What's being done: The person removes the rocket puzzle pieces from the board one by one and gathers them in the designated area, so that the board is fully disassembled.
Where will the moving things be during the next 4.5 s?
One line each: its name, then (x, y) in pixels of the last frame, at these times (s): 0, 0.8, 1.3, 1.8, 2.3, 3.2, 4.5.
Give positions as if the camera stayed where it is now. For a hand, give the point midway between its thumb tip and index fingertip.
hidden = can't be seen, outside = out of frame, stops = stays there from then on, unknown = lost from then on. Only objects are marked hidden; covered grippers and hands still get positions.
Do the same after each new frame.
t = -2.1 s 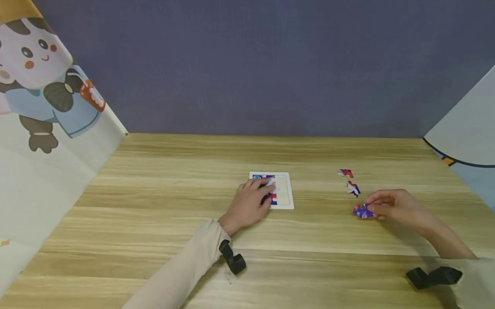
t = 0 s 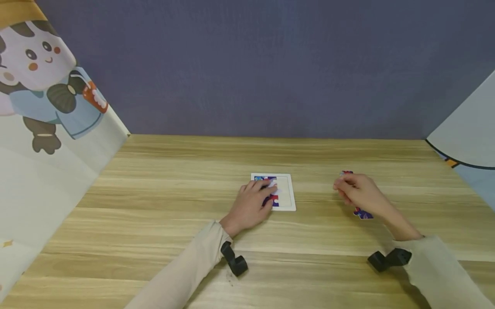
right hand: (339, 187) (307, 183) (295, 181) (285, 180) (282, 180) (280, 181) (278, 184)

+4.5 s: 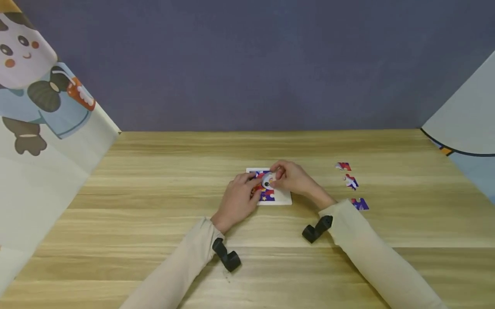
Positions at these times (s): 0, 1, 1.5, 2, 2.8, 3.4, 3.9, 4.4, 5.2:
purple and white edge puzzle piece: (268, 175) (267, 175) (267, 174) (267, 174) (267, 174) (279, 172) (293, 169) (304, 168) (316, 164)
right hand: (273, 179) (274, 175) (274, 172) (273, 171) (274, 170) (285, 167) (299, 165) (310, 164) (323, 160)

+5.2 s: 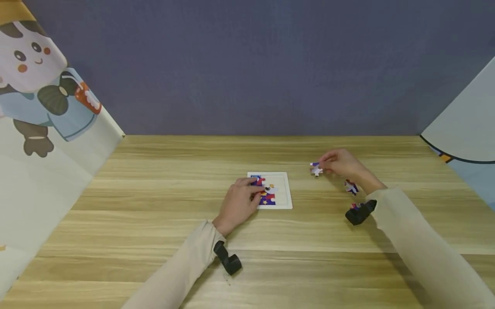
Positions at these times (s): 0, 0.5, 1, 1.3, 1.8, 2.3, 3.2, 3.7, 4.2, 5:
right hand: (323, 165) (325, 165) (326, 167) (327, 167) (329, 166) (325, 166) (302, 171) (290, 176) (280, 183) (276, 191)

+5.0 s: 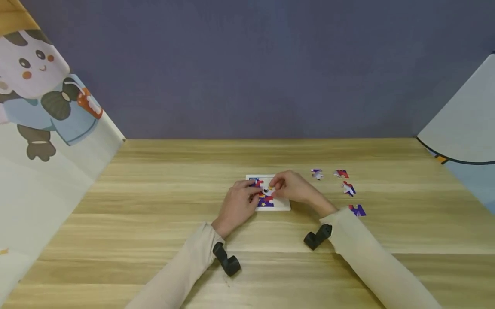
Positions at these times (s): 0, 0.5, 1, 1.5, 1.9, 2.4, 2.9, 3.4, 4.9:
white rocket porthole puzzle piece: (267, 191) (266, 191) (267, 191) (266, 191) (266, 190) (267, 189) (266, 189) (266, 189) (283, 185)
left hand: (263, 193) (261, 193) (263, 199) (262, 205) stops
right hand: (274, 193) (274, 192) (274, 193) (274, 192) (274, 192) (273, 190) (272, 186) (272, 187) (290, 181)

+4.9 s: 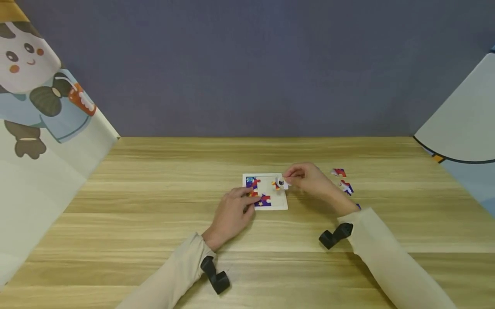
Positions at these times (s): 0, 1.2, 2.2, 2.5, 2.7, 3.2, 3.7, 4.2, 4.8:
white rocket porthole puzzle piece: (281, 184) (310, 176) (320, 182) (321, 185) (321, 186) stops
right hand: (288, 180) (318, 173) (328, 178) (329, 182) (328, 182) (327, 182) (325, 185) stops

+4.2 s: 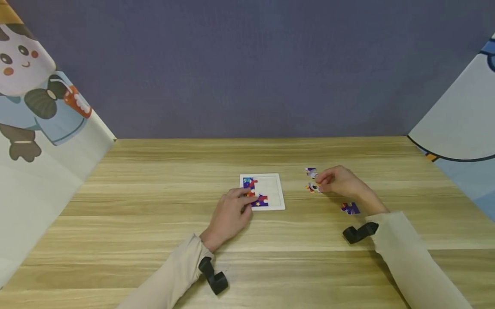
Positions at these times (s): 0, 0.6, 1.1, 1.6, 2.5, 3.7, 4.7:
right hand: (320, 187) (322, 187) (319, 185) (306, 185) (281, 188) (264, 197) (264, 198)

